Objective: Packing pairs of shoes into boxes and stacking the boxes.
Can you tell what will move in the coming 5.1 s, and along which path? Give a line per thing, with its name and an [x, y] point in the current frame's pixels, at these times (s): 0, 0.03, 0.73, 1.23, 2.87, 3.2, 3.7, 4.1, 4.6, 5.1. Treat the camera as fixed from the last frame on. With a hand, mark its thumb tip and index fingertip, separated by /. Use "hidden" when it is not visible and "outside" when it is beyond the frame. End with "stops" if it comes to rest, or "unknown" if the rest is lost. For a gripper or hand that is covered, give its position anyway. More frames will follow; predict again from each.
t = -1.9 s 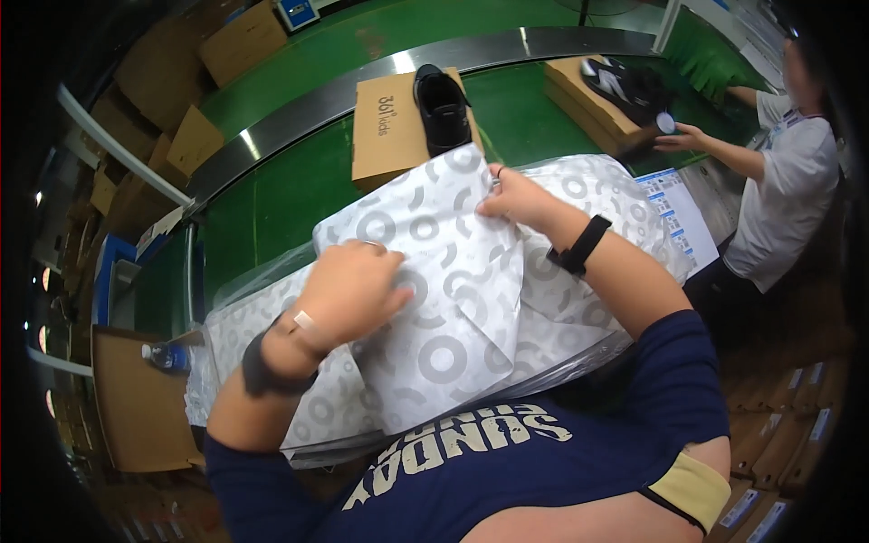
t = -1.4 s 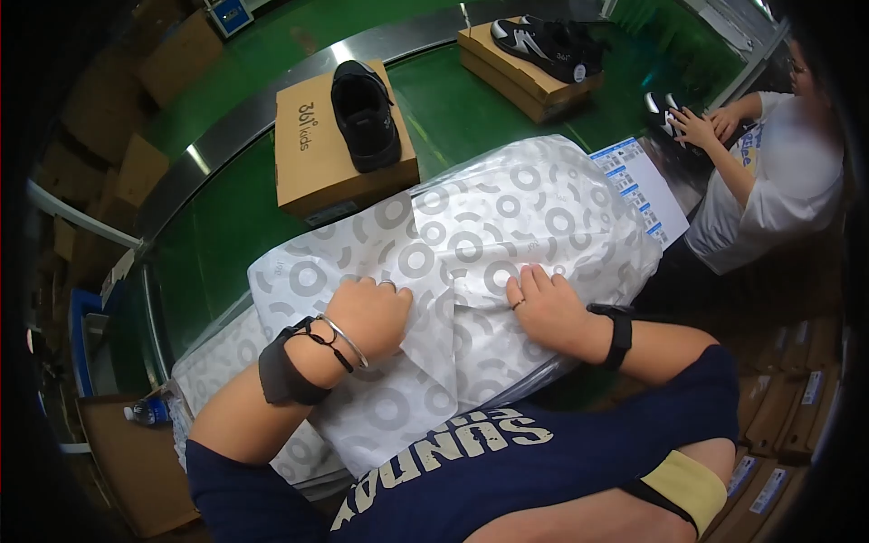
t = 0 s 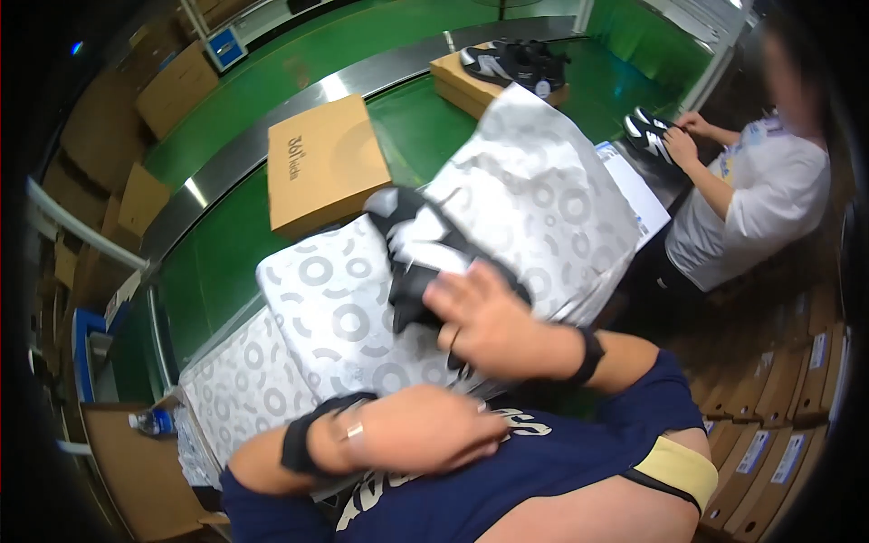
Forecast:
black and silver sneaker: [437, 265] [433, 284] hidden hidden hidden [354, 272] hidden hidden hidden hidden
patterned white wrapping paper sheet: [373, 312] [364, 317] [357, 340] [376, 330] [371, 314] [310, 196] [317, 195] [317, 195] [317, 195] hidden
left hand: [482, 454]/[489, 429] [470, 444]/[477, 418] [259, 309]/[245, 272] [279, 297]/[250, 271] [341, 376]/[305, 326] [243, 223]/[245, 199] [248, 280]/[239, 261] [214, 448]/[211, 448] [224, 271]/[213, 257] [291, 223]/[285, 216]
right hand: [469, 335]/[462, 328] [467, 347]/[458, 341] [406, 476]/[397, 467] [356, 202]/[356, 221] [458, 342]/[438, 282] [369, 195]/[362, 181] [372, 243]/[357, 215] [408, 268]/[392, 241] [446, 186]/[457, 173] [363, 178]/[382, 165]

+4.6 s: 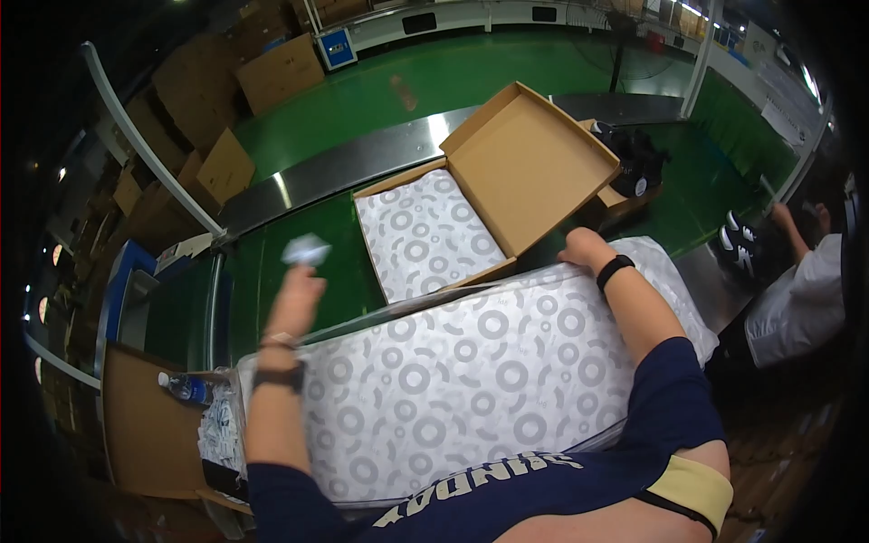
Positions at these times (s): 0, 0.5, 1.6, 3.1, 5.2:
brown 361 kids shoebox: [462, 210] [429, 220] [361, 240] outside outside
left hand: [317, 282]/[305, 263] [388, 252]/[381, 243] [288, 272]/[316, 265] outside outside
right hand: [552, 261]/[562, 250] [475, 232]/[492, 222] [487, 259]/[480, 206] [443, 471]/[398, 438] [304, 523]/[292, 509]

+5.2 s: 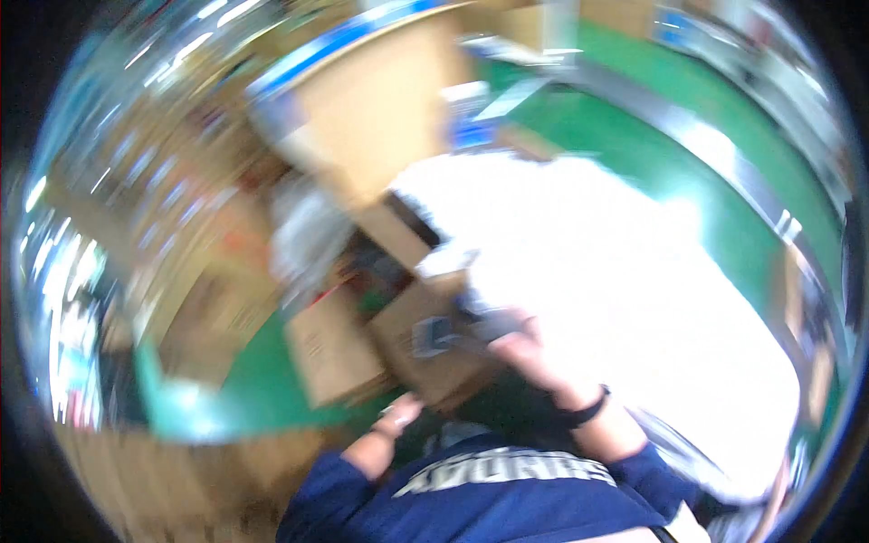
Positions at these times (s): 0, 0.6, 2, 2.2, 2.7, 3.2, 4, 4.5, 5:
black and silver sneaker with round tag: [836, 307] [836, 307] [794, 252] [799, 257] [713, 326] [689, 330] [722, 353] stops
brown 361 kids shoebox: hidden [783, 297] [775, 262] [779, 253] stops
patterned white wrapping paper sheet: [611, 292] [611, 292] [611, 292] [611, 292] [611, 292] [607, 281] [749, 270] [766, 278] [752, 297]
left hand: [411, 409]/[410, 408] [737, 310]/[741, 298] [765, 237]/[768, 217] [740, 272]/[751, 246] [603, 265]/[584, 249] [524, 279]/[498, 246] [709, 294]/[705, 270] [723, 316]/[714, 320] [718, 267]/[722, 280]
right hand: [497, 352]/[496, 327] [781, 315]/[776, 323] [785, 255]/[790, 238] [783, 255]/[783, 239] [731, 270]/[727, 266] [727, 286]/[727, 282] [729, 266]/[717, 261] [759, 267]/[742, 277] [749, 265]/[736, 276]

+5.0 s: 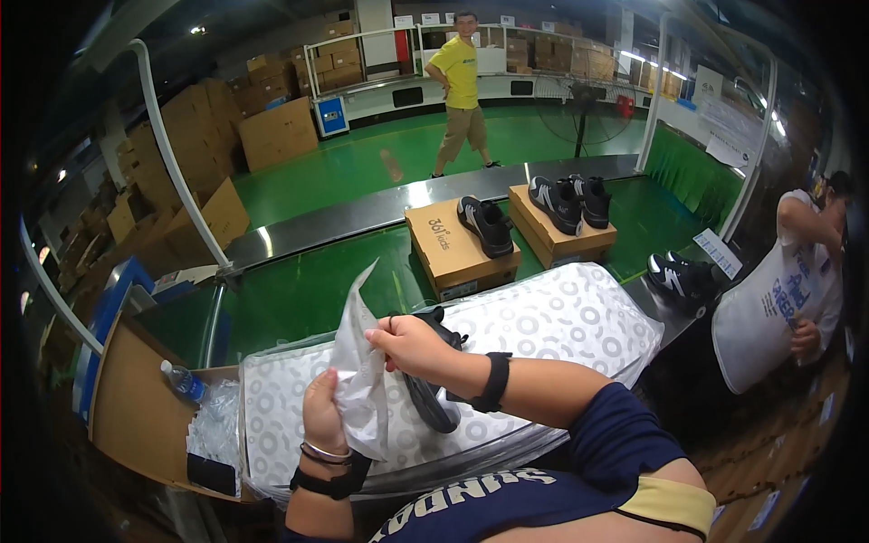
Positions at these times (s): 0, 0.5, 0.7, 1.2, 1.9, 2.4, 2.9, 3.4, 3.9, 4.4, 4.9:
black and silver sneaker: [485, 225] [485, 225] [485, 225] [485, 225] [476, 234] [560, 314] [550, 310] [518, 370] [518, 370] hidden hidden
patterned white wrapping paper sheet: [358, 367] [434, 343] [467, 347] [496, 375] [457, 361] [469, 396] [470, 372] [451, 383] [454, 395] [466, 373] [454, 370]
left hand: [335, 368]/[355, 366] [192, 450]/[194, 454] [224, 400]/[223, 394] [496, 373]/[499, 350] [520, 372]/[526, 334] [516, 370]/[523, 337] [477, 373]/[475, 355] [466, 390]/[473, 363] [469, 388]/[474, 358] [415, 319]/[431, 313] [382, 279]/[378, 283]
right hand: [365, 334]/[370, 347] [485, 284]/[484, 292] [535, 296]/[533, 302] [535, 335]/[542, 336] [479, 246]/[486, 235] [591, 300]/[589, 294] [557, 351]/[568, 341] [603, 344]/[613, 331] [626, 332]/[630, 330] [538, 410]/[526, 401] [495, 267]/[500, 245]

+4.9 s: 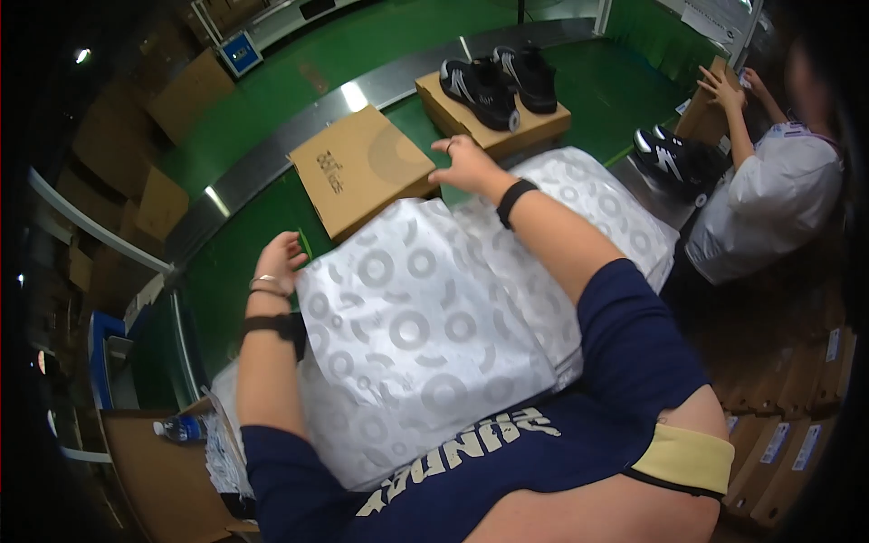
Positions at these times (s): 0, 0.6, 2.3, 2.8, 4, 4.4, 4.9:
brown 361 kids shoebox: [363, 170] [372, 166] [375, 186] stops
left hand: [296, 242]/[298, 243] [327, 222]/[343, 242] [221, 331]/[220, 321] [263, 290]/[262, 284] [209, 473]/[213, 472] [212, 480]/[216, 485] [171, 478]/[169, 476]
right hand: [428, 184]/[430, 152] [429, 143]/[430, 154] [468, 301]/[444, 244] [463, 293]/[447, 238] [464, 295]/[450, 242] [461, 298]/[446, 244] [461, 287]/[444, 241]

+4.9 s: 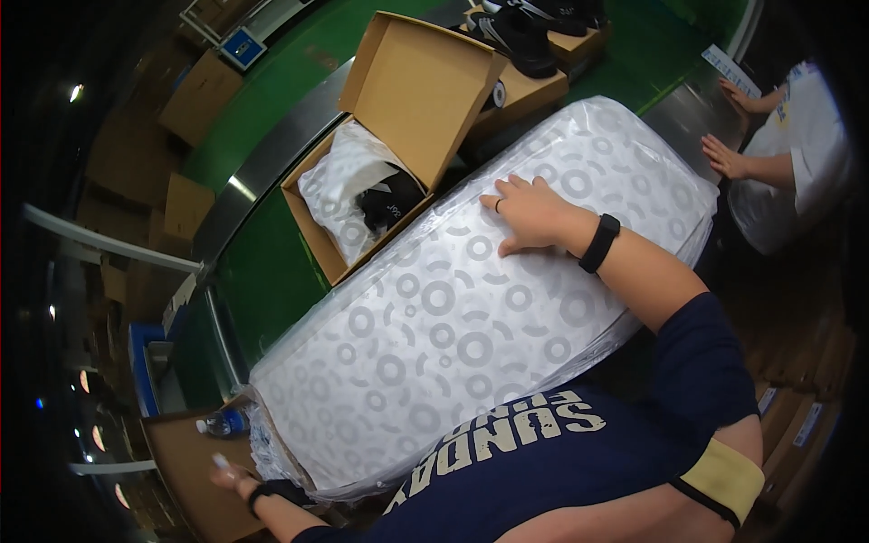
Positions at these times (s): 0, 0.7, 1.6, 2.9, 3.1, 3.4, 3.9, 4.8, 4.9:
brown 361 kids shoebox: [380, 163] [387, 165] [340, 184] [397, 400] [407, 443] outside [382, 516] hidden hidden
patterned white wrapping paper sheet: [342, 187] [359, 181] hidden hidden hidden hidden hidden hidden hidden
left hand: [216, 459]/[214, 458] [322, 184]/[329, 203] [287, 212]/[310, 204] [379, 473]/[400, 442] [417, 518]/[421, 483] outside [406, 534]/[393, 533] [358, 468]/[349, 454] [358, 442]/[344, 421]
right hand: [509, 249]/[489, 199] [476, 188]/[486, 186] [401, 207]/[386, 174] [529, 397]/[470, 327] [533, 446]/[473, 382] [522, 413]/[494, 371] [549, 399]/[542, 377] [612, 226]/[611, 186] [539, 152]/[536, 118]

